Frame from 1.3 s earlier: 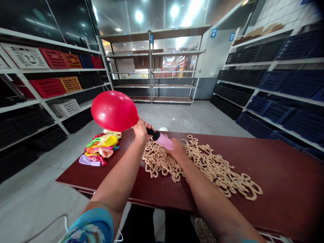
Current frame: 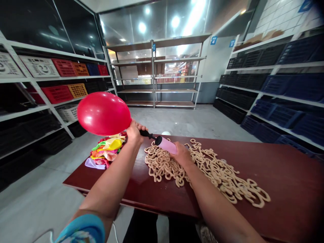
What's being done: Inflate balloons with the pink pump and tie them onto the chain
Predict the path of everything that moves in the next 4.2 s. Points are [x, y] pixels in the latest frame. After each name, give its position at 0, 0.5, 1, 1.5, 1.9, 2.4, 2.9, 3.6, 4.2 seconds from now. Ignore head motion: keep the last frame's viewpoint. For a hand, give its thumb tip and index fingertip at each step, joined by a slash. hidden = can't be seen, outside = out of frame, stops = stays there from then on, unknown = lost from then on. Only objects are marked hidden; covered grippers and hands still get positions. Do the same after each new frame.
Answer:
plain red balloon: [104, 114] [100, 107] [103, 113] [99, 110] [111, 118] [90, 111] [111, 119] [97, 118] [125, 132]
pink hand pump: [166, 144] [168, 143] [166, 144] [167, 144] [165, 144] [166, 145] [164, 145] [167, 145] [176, 152]
left hand: [133, 116]/[135, 127] [130, 111]/[132, 122] [134, 116]/[135, 126] [130, 114]/[132, 124] [139, 120]/[140, 129] [123, 114]/[125, 122] [139, 122]/[140, 130] [130, 120]/[132, 129] [147, 134]/[148, 139]
right hand: [170, 152]/[173, 146] [170, 152]/[173, 146] [170, 151]/[173, 145] [170, 153]/[173, 146] [168, 152]/[173, 147] [170, 153]/[173, 147] [169, 152]/[173, 147] [172, 152]/[175, 147] [166, 154]/[162, 144]

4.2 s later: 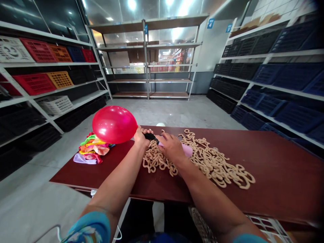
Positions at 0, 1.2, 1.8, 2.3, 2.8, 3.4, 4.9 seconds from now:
plain red balloon: [115, 125] hidden [196, 120] [139, 101] [136, 105] [148, 118] [151, 117]
pink hand pump: [170, 144] [177, 150] stops

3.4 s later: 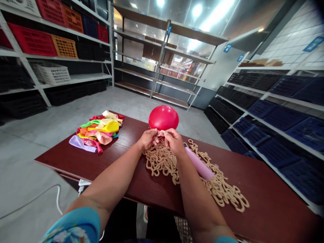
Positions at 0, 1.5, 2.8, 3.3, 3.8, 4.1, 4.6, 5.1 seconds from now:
plain red balloon: [164, 119] [165, 118] [169, 123] [167, 122] [164, 121] [164, 121] [165, 112] [168, 118]
left hand: [159, 129]/[160, 133] [159, 130]/[156, 135] [155, 132]/[155, 137] [159, 134]/[159, 139] [162, 138]/[160, 142] [162, 135]/[162, 142] stops
right hand: [165, 133]/[165, 134] [163, 137]/[160, 138] [160, 137]/[159, 139] [162, 137]/[161, 137] [161, 138]/[163, 140] [163, 135]/[165, 139] [164, 136]/[164, 137] [163, 137]/[163, 137]

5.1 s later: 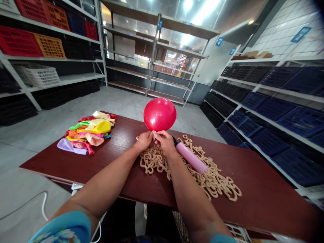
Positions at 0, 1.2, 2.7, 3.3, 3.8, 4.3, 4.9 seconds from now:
plain red balloon: [160, 115] [148, 119] [159, 114] [165, 128] stops
red balloon with printed lettering: hidden hidden hidden hidden [119, 114] [148, 134] [157, 133]
left hand: [154, 132]/[154, 138] [159, 140]/[154, 145] [133, 119]/[132, 118] [117, 123]/[115, 121] [119, 109]/[117, 111] unknown
right hand: [155, 134]/[156, 134] [163, 132]/[163, 133] [155, 136]/[155, 137] [155, 136]/[155, 137] [155, 136]/[154, 136] [151, 136]/[150, 132] [160, 132]/[160, 131]

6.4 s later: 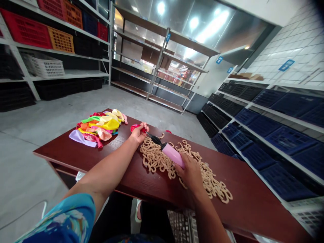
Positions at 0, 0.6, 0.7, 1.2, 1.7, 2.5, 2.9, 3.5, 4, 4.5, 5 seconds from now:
pink hand pump: [171, 153] [163, 145] [161, 142] [159, 140] [162, 139] [166, 138] stops
red balloon with printed lettering: [136, 128] [133, 128] [131, 129] [130, 129] [132, 119] [141, 100] [132, 75] [143, 96] [125, 69] [142, 97] [120, 70]
left hand: [145, 125]/[144, 123] [146, 123]/[142, 122] [142, 121]/[141, 122] [137, 118]/[138, 127] [145, 115]/[144, 113] [156, 115]/[154, 114] [148, 95]/[146, 94] [157, 113]/[155, 113] [147, 93]/[144, 92] [157, 113]/[155, 114] [143, 95]/[140, 94]
right hand: [176, 163]/[179, 153] [168, 154]/[171, 143] [165, 151]/[167, 139] [162, 149]/[165, 139] [164, 147]/[168, 142] [164, 148]/[168, 143] [165, 147]/[169, 142] stops

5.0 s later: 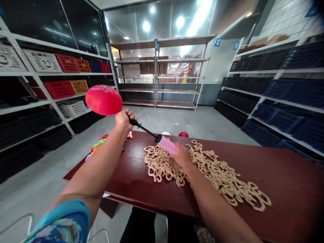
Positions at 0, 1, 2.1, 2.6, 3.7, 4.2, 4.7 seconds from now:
red balloon with printed lettering: [104, 100] [106, 103] [100, 96] [130, 111] [130, 112] [99, 91] [128, 107]
left hand: [130, 112]/[127, 112] [134, 114]/[131, 114] [132, 112]/[129, 111] [151, 125]/[149, 126] [151, 126]/[149, 127] [132, 110]/[129, 110] [153, 123]/[151, 124]
right hand: [170, 153]/[173, 145] [176, 149]/[178, 143] [175, 150]/[177, 144] stops

